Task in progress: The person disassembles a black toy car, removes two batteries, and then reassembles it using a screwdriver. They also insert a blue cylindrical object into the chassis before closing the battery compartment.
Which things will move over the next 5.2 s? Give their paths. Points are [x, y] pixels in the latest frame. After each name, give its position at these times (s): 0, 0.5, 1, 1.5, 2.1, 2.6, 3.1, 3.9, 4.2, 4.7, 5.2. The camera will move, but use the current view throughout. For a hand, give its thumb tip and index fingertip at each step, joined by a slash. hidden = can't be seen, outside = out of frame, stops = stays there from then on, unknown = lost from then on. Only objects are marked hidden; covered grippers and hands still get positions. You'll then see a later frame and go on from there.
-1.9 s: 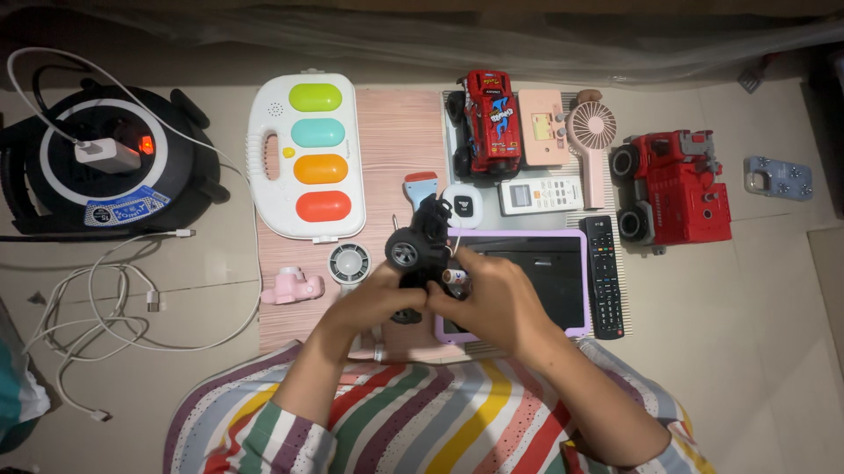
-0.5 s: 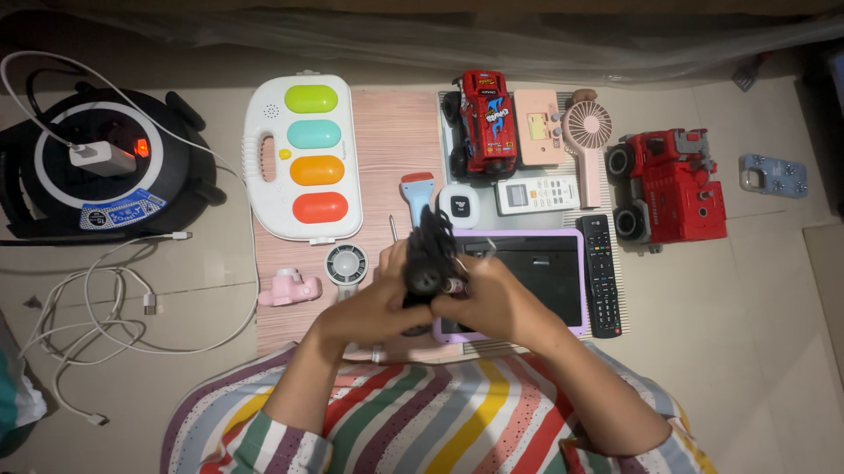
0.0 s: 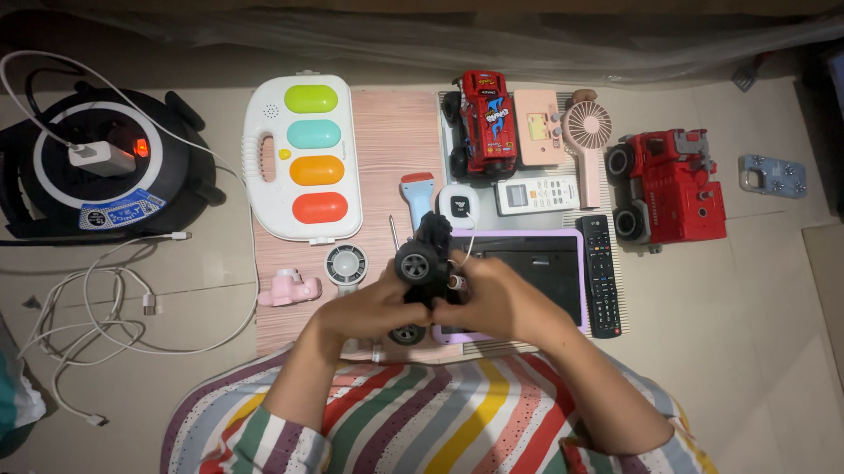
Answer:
small black toy car: [422, 274] [427, 279] [398, 246] [391, 262] [396, 308] [399, 309] [399, 255] [398, 261] [403, 259] [383, 249] [382, 239]
black battery cover: hidden hidden [420, 254] [408, 260] hidden hidden [417, 257] [415, 277] [423, 269] [453, 239] [434, 218]
blue and white AA battery: [455, 282] [458, 283] [511, 254] hidden hidden hidden [462, 283] [473, 273] [469, 279] [489, 256] [508, 233]
blue and white AA battery: hidden hidden [505, 290] hidden hidden hidden hidden hidden hidden hidden [533, 284]
left hand: [425, 314]/[439, 283] [428, 320]/[447, 293] [394, 257]/[425, 238] [386, 266]/[411, 267] [395, 303]/[399, 307] [398, 304]/[404, 306] [392, 275]/[423, 254] [379, 300]/[427, 258] [397, 294]/[429, 244] [355, 272]/[421, 240] [370, 252]/[426, 222]
right hand: [437, 309]/[442, 278] [438, 317]/[445, 276] [501, 225]/[508, 253] [433, 292]/[414, 260] [422, 346]/[410, 312] [422, 348]/[416, 316] [420, 288]/[433, 275] [433, 280]/[438, 285] [424, 300]/[444, 293] [468, 235]/[457, 267] [510, 215]/[489, 212]

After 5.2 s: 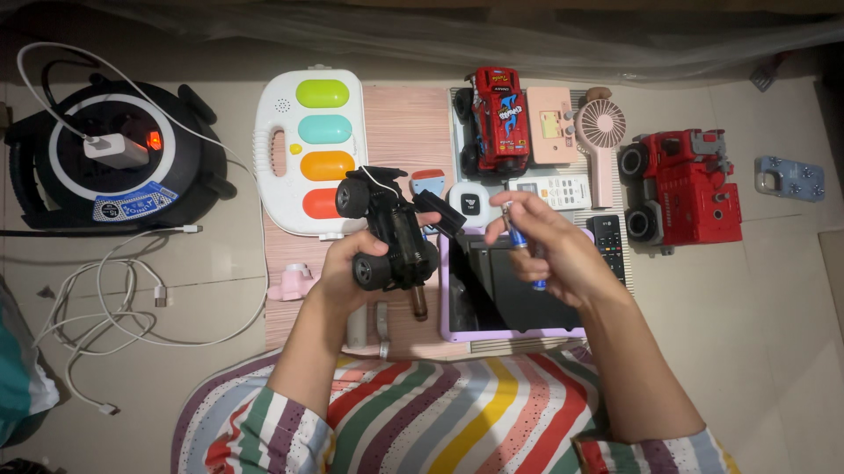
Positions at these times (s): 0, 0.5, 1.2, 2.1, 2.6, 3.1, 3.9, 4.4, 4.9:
small black toy car: [388, 233] [407, 249] [413, 252] [392, 238] [386, 235] [406, 248] stops
black battery cover: [440, 213] [452, 220] [456, 224] [446, 211] [438, 207] [456, 218] stops
blue and white AA battery: [514, 229] [475, 238] [445, 257] [416, 240] [410, 235] [432, 244] [433, 257] stops
blue and white AA battery: [538, 280] hidden hidden [492, 268] [486, 241] [461, 250] [471, 244] [480, 242] [493, 241]
left hand: [376, 246]/[431, 217] [393, 263]/[447, 239] [402, 274]/[440, 261] [374, 262]/[439, 217] [369, 257]/[433, 213] [393, 264]/[442, 244] [391, 271]/[440, 256] [392, 269]/[447, 249] [391, 271]/[455, 243]
right hand: [516, 211]/[495, 208] [474, 242]/[470, 227] [449, 250]/[456, 233] [496, 245]/[495, 229] [496, 227]/[492, 214] [469, 257]/[483, 239] [491, 232]/[483, 227] [496, 233]/[478, 226] [504, 234]/[481, 225]

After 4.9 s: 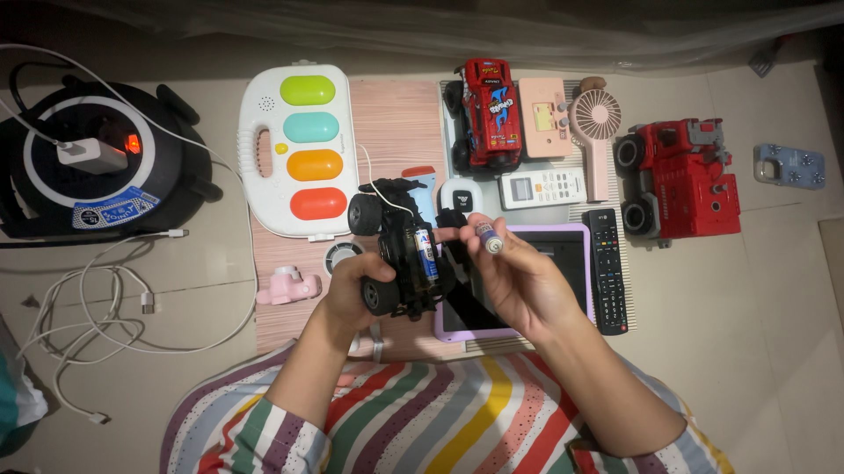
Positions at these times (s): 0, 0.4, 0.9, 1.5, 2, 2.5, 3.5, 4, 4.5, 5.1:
small black toy car: [397, 250] [398, 251] [397, 248] [401, 256] [405, 253] [388, 241] [384, 247] [385, 247] [401, 260] [426, 224]
black battery cover: [451, 220] [452, 220] [454, 226] [456, 233] [464, 229] [458, 213] [410, 238] [405, 238] [415, 267] [432, 237]
blue and white AA battery: [425, 255] [425, 256] [424, 243] [432, 258] [433, 260] [412, 237] hidden hidden hidden hidden
blue and white AA battery: [488, 237] [486, 240] [424, 260] [421, 270] [420, 266] [398, 245] hidden hidden hidden hidden
left hand: [383, 271]/[449, 240] [383, 271]/[448, 240] [381, 272]/[445, 239] [393, 285]/[441, 263] [390, 280]/[453, 246] [375, 266]/[432, 214] [388, 262]/[441, 218] [401, 269]/[443, 230] [419, 303]/[437, 223] [427, 250]/[433, 230]
right hand: [499, 230]/[476, 221] [503, 227]/[477, 221] [435, 277]/[446, 264] [430, 303]/[440, 293] [458, 278]/[458, 270] [482, 238]/[484, 225] [449, 276]/[433, 259] [440, 298]/[428, 278] [435, 289]/[435, 269] [447, 243]/[454, 241]

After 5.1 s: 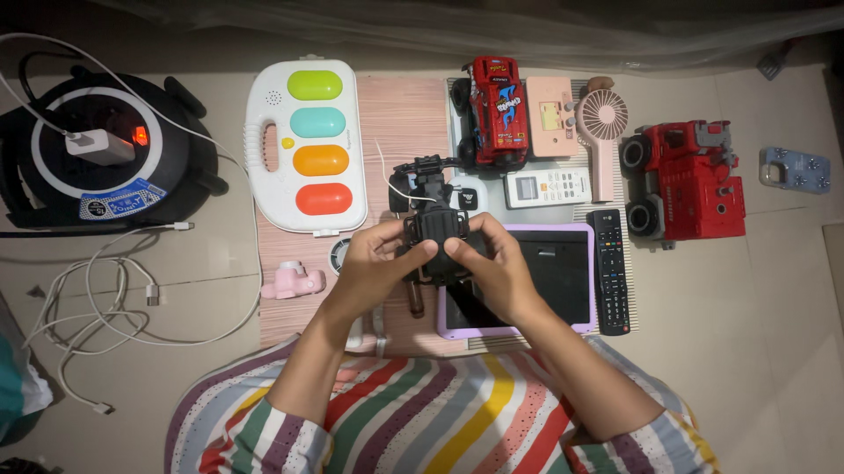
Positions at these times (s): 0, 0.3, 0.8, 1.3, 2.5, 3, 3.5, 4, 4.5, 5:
small black toy car: [433, 220] [426, 217] [398, 161] [384, 109] [384, 108] [396, 106] stops
black battery cover: [438, 233] [431, 226] [413, 167] [392, 117] [397, 116] stops
left hand: [430, 248]/[437, 229] [424, 238]/[432, 221] [391, 205]/[368, 169] [361, 194]/[354, 167] [358, 198]/[360, 176] [350, 198]/[351, 177] [331, 209]/[333, 193] [366, 242]/[367, 222] [359, 252]/[368, 229] [272, 248]/[279, 232]
right hand: [450, 242]/[457, 240] [440, 248]/[446, 236] [433, 176]/[432, 175] [398, 121]/[407, 125] [404, 121]/[424, 131] [407, 202]/[420, 197] [393, 270]/[401, 269] [383, 267]/[387, 260] [387, 278]/[389, 277] [417, 224]/[417, 206]

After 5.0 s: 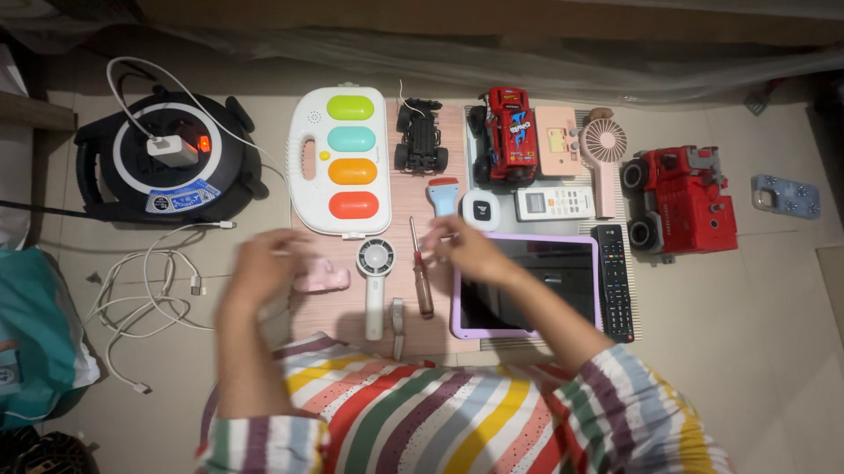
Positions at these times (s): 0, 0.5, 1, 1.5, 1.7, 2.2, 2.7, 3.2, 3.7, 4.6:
red toy monster truck: [504, 136] [508, 136] [509, 129] [514, 122] [553, 101] [477, 231] [460, 227] [460, 222] [465, 223] [421, 201]
left hand: [303, 260]/[309, 247] [257, 267]/[212, 250] [436, 242]/[433, 231] [424, 242]/[429, 235] [428, 238]/[431, 229] [454, 250]/[467, 214] [446, 250]/[440, 213] [434, 237]/[438, 210] [429, 230]/[433, 200] [376, 203]/[412, 203]
right hand: [435, 243]/[435, 228] [492, 160]/[549, 136] [485, 153]/[544, 124] [495, 140]/[555, 109] [533, 117]/[580, 98] [520, 228]/[480, 227] [495, 231]/[468, 221] [494, 232]/[468, 224] [492, 234]/[466, 222] [476, 242]/[470, 248]

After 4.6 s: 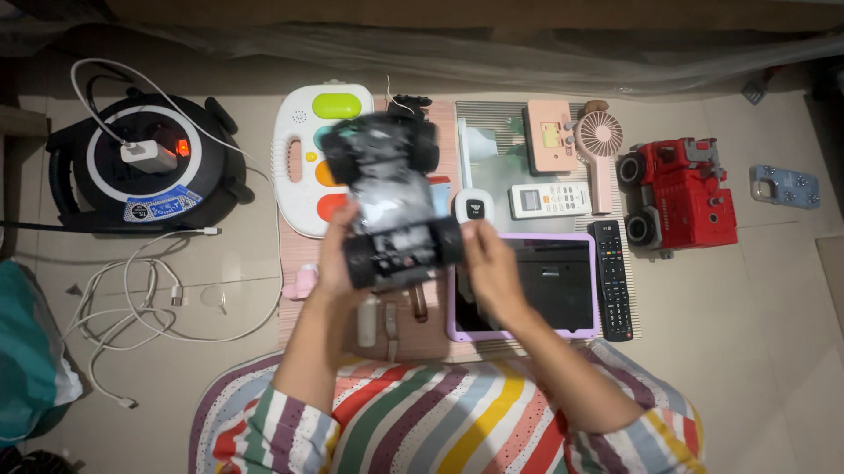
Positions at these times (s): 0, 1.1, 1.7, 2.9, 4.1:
red toy monster truck: [392, 200] [399, 224] [406, 226] [401, 228] [395, 233]
red-handled screwdriver: [418, 302] [609, 253] [545, 243] [526, 246] [489, 259]
left hand: [349, 203]/[388, 201] [385, 250]/[381, 195] [393, 254]/[385, 189] [396, 251]/[377, 189] [399, 263]/[369, 200]
right hand: [457, 240]/[452, 247] [658, 240]/[651, 217] [584, 252]/[588, 230] [551, 268]/[556, 239] [516, 277]/[516, 267]

